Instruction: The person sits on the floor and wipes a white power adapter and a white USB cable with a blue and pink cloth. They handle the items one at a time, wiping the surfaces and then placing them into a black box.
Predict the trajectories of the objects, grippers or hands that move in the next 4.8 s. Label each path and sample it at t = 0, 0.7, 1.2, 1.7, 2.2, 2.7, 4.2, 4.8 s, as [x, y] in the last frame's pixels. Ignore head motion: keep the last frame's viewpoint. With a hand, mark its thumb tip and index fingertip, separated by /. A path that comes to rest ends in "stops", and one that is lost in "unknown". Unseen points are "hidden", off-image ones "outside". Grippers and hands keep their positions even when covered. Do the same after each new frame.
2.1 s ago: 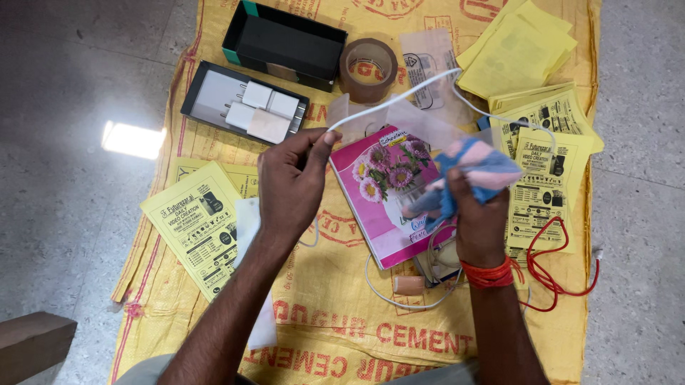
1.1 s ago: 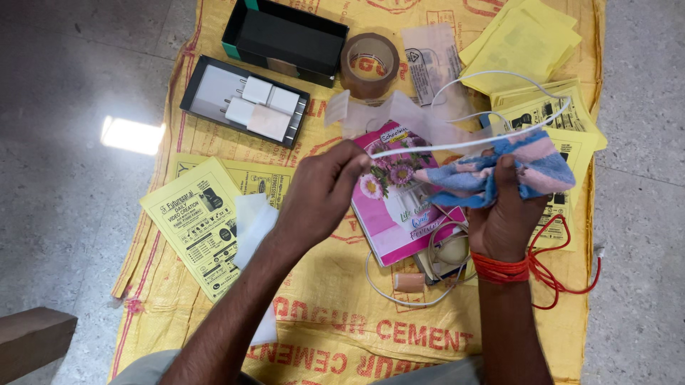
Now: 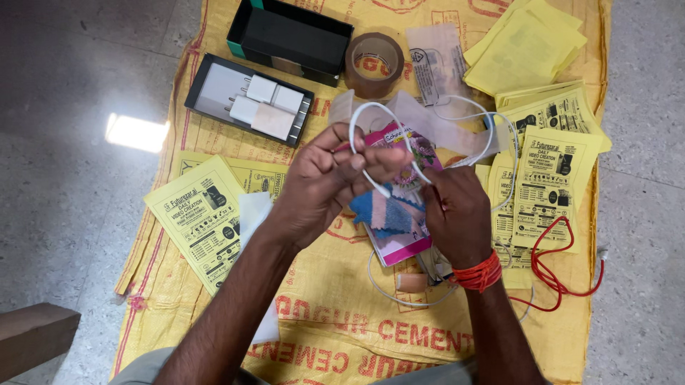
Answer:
white USB cable: [423, 160] [422, 167] [450, 183] [384, 168] [364, 170] [427, 199] [396, 184] [407, 185]
left hand: [362, 153]/[365, 148] [357, 151]/[359, 146] [405, 194]/[415, 219] [324, 140]/[393, 130] [299, 176]/[324, 89] [400, 202]/[439, 206] [412, 217]/[412, 193] [303, 154]/[429, 168]
right hand: [425, 185]/[423, 168] [400, 223]/[402, 215] [451, 184]/[462, 181] [400, 197]/[401, 183] [403, 216]/[407, 204] [442, 193]/[449, 194] [425, 206]/[424, 195] [425, 190]/[429, 172]

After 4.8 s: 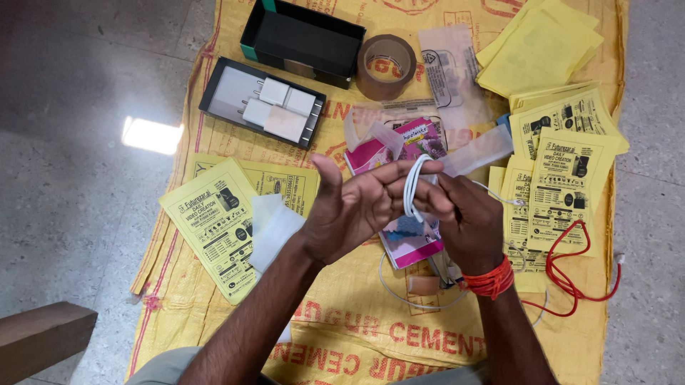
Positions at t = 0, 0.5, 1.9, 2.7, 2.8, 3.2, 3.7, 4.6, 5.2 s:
white USB cable: [415, 186] [350, 128] [385, 159] [423, 207] [424, 205] [413, 201] [409, 205] [420, 201] [410, 194]
left hand: [310, 156]/[438, 169] [240, 155]/[329, 83] [358, 151]/[392, 124] [421, 206]/[424, 212] [422, 208]/[429, 202] [402, 192]/[406, 174] [401, 188]/[414, 168] [408, 187]/[414, 177] [398, 179]/[401, 167]
right hand: [434, 190]/[438, 172] [405, 215]/[408, 204] [408, 201]/[406, 187] [411, 212]/[409, 194] [416, 207]/[415, 194] [435, 192]/[430, 189] [426, 189]/[426, 186] [426, 192]/[435, 183] [435, 185]/[423, 182]

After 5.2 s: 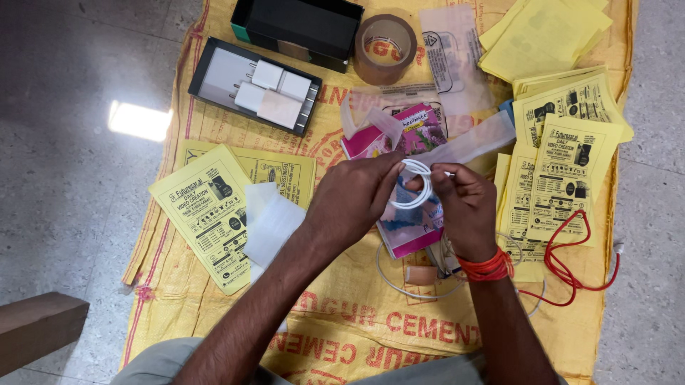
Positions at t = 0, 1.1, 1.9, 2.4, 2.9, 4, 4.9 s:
white USB cable: [412, 184] [394, 193] [393, 175] [374, 103] [342, 49] [346, 33] [346, 33]
left hand: [400, 169]/[404, 156] [393, 159]/[403, 170] [375, 145]/[368, 121] [356, 148]/[321, 98] [343, 148]/[303, 91] [356, 172]/[337, 107] [390, 213]/[393, 181]
right hand: [437, 175]/[424, 171] [412, 184]/[416, 169] [406, 181]/[415, 167] [392, 97]/[403, 87] [352, 37]/[365, 29] [353, 131]/[361, 92] [458, 205]/[473, 186]

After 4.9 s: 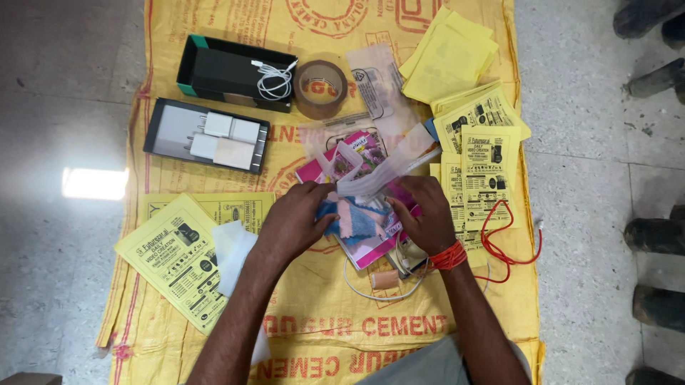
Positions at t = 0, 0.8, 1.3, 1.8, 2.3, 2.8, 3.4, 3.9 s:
cream USB cable with yellow tip: [407, 255] [411, 197] [370, 187] [352, 182] [352, 190] [343, 179] [361, 198] [340, 185]
left hand: [332, 219]/[331, 189] [351, 231]/[347, 182] [355, 208]/[355, 211] [327, 175]/[338, 175] [303, 185]/[306, 155] [314, 182]/[309, 158] [331, 199]/[338, 188] [307, 164]/[317, 158]
right hand: [391, 201]/[400, 183] [450, 163]/[455, 151] [400, 177]/[400, 172] [389, 177]/[388, 163] [407, 173]/[398, 169] [394, 175]/[408, 150] [386, 183]/[380, 169] [378, 195]/[379, 174]

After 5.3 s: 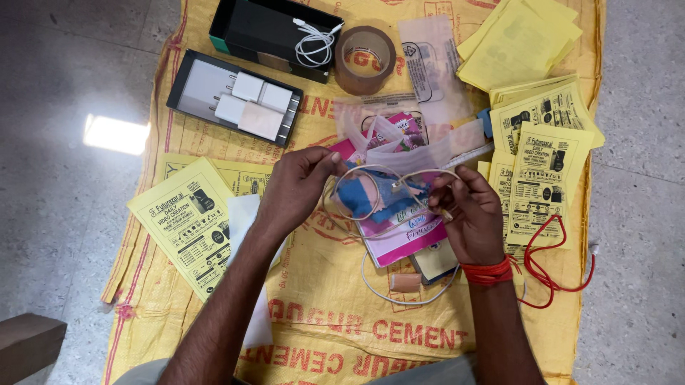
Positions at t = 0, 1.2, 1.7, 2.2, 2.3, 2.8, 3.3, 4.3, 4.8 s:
blue and pink cloth: [375, 197] [375, 197] [441, 204] [426, 204] [423, 200] [440, 197] [530, 187] [423, 190] [424, 197]
cream USB cable with yellow tip: [385, 192] [369, 168] [347, 162] [402, 179] [393, 179] [412, 190] [409, 194] [362, 191] [362, 195]
left hand: [336, 158]/[342, 171] [314, 136]/[324, 122] [305, 139]/[309, 107] [384, 218]/[410, 192] [385, 221]/[405, 190] [373, 224]/[401, 218] [329, 213]/[360, 213] [404, 218]/[397, 221] [398, 223]/[392, 229]
right hand: [463, 185]/[456, 171] [441, 186]/[452, 162] [481, 191]/[475, 181] [449, 193]/[444, 180] [435, 194]/[435, 178] [465, 188]/[453, 179] [542, 177]/[532, 165] [463, 209]/[449, 187] [423, 199]/[418, 190]

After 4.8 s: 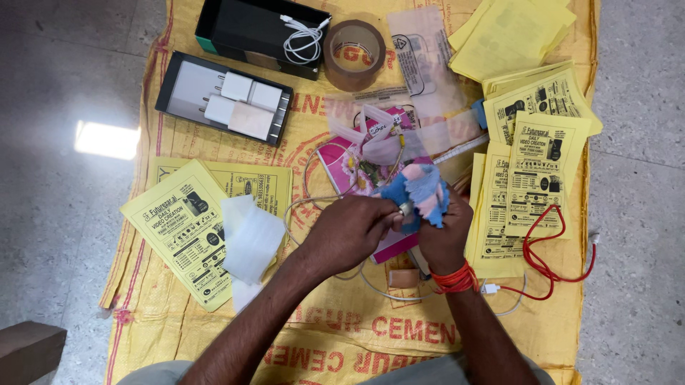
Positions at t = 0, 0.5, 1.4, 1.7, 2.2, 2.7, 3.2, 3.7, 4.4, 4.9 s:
blue and pink cloth: [417, 192] [408, 197] [427, 185] [402, 194] [409, 203] [409, 201] [390, 209] [388, 220] [399, 220] [401, 225]
cream USB cable with yellow tip: [359, 192] [354, 194] [355, 186] [354, 190] [357, 190] [352, 188] [371, 191] [382, 185] [369, 191] [370, 188]
left hand: [395, 220]/[390, 226] [389, 215]/[391, 210] [375, 187]/[381, 189] [388, 212]/[385, 208] [391, 212]/[385, 210] [393, 213]/[399, 206] [383, 182]/[384, 173] [384, 192]/[388, 180] [338, 160]/[344, 149] [335, 156]/[340, 146]
right hand: [420, 195]/[414, 186] [413, 215]/[400, 190] [435, 185]/[432, 165] [410, 202]/[400, 182] [410, 197]/[405, 199] [402, 204]/[399, 189] [383, 213]/[396, 181] [376, 246]/[400, 174] [414, 213]/[412, 202] [408, 217]/[411, 201]

